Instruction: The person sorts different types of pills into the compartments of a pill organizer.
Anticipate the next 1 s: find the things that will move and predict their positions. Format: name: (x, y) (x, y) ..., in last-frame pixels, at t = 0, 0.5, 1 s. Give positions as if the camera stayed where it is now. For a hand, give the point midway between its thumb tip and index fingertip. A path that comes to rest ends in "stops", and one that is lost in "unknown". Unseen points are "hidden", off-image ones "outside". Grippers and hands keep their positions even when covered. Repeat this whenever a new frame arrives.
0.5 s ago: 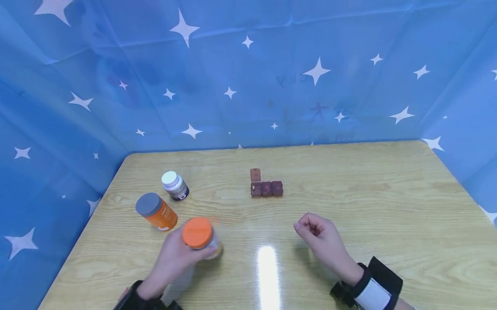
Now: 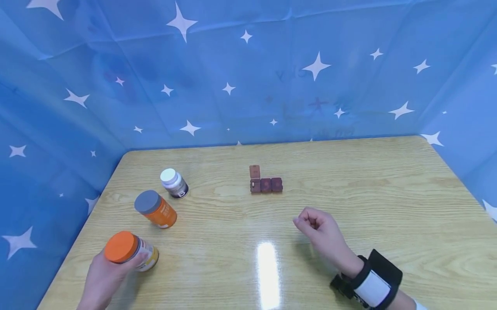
left hand: (141, 244) (171, 209) unknown
right hand: (296, 223) (273, 181) unknown

